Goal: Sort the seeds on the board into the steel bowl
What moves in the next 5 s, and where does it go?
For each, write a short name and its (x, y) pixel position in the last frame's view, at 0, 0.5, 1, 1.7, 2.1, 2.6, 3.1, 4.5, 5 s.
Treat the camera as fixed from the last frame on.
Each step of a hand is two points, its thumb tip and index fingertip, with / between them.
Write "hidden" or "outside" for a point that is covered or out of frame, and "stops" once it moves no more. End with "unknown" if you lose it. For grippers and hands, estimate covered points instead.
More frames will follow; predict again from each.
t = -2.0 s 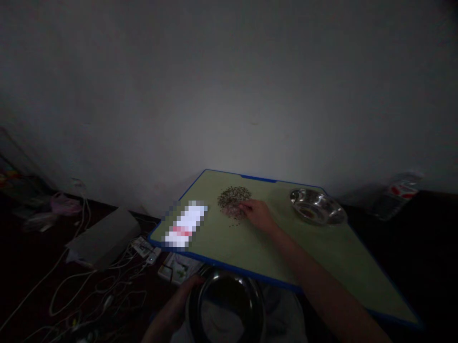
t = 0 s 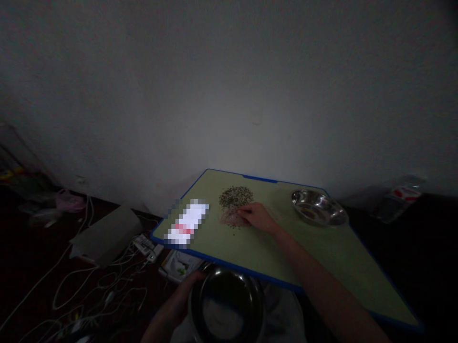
clear pink plastic scraper: (233, 217) (234, 218) (233, 219) (232, 222) (233, 223) (232, 225) (233, 225) (247, 228) (251, 224)
right hand: (239, 212)/(238, 219) (239, 211)/(239, 219) (239, 213)/(239, 221) (239, 216)/(242, 225) (238, 217)/(241, 226) (237, 219)/(241, 227) (237, 221)/(237, 226) (250, 221)/(252, 224) (254, 217)/(255, 220)

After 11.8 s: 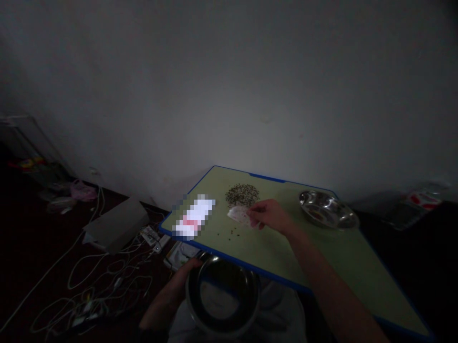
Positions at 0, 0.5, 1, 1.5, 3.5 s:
clear pink plastic scraper: (240, 215) (238, 222) (239, 221) (239, 221) (224, 244)
round steel bowl: (222, 293) (218, 289) (215, 283) (216, 285) hidden
right hand: (249, 214)/(248, 218) (245, 221)/(242, 224) (246, 219)/(244, 224) (246, 220)/(244, 224) (230, 238)/(228, 243)

